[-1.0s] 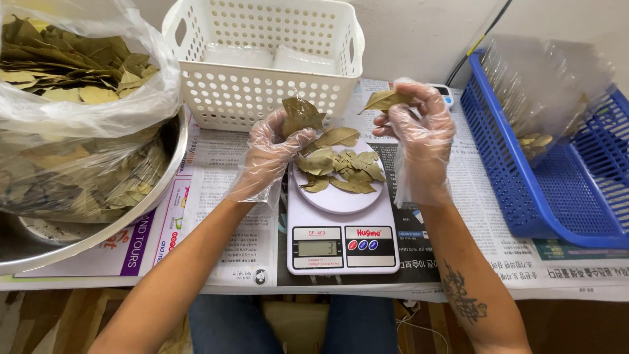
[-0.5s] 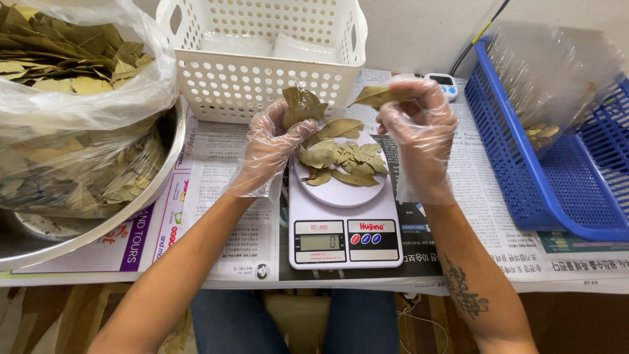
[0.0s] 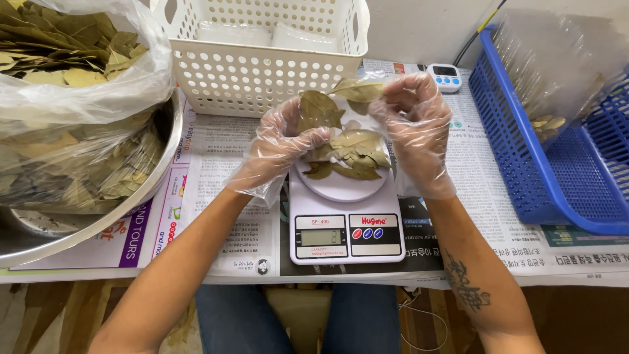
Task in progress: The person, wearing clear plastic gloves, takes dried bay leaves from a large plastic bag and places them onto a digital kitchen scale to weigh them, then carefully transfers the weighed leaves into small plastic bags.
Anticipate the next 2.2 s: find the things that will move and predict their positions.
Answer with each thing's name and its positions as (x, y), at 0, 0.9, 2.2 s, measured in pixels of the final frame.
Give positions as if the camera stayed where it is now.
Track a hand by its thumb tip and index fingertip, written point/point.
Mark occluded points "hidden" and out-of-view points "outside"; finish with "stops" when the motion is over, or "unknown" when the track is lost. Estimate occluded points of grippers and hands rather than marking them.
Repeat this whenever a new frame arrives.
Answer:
single dried bay leaf: (359, 91) (339, 81) (351, 107)
left hand: (335, 127)/(325, 109) (318, 110)/(323, 87) (342, 130)/(328, 119)
right hand: (371, 99)/(383, 88) (354, 116)/(382, 73) (328, 128)/(337, 122)

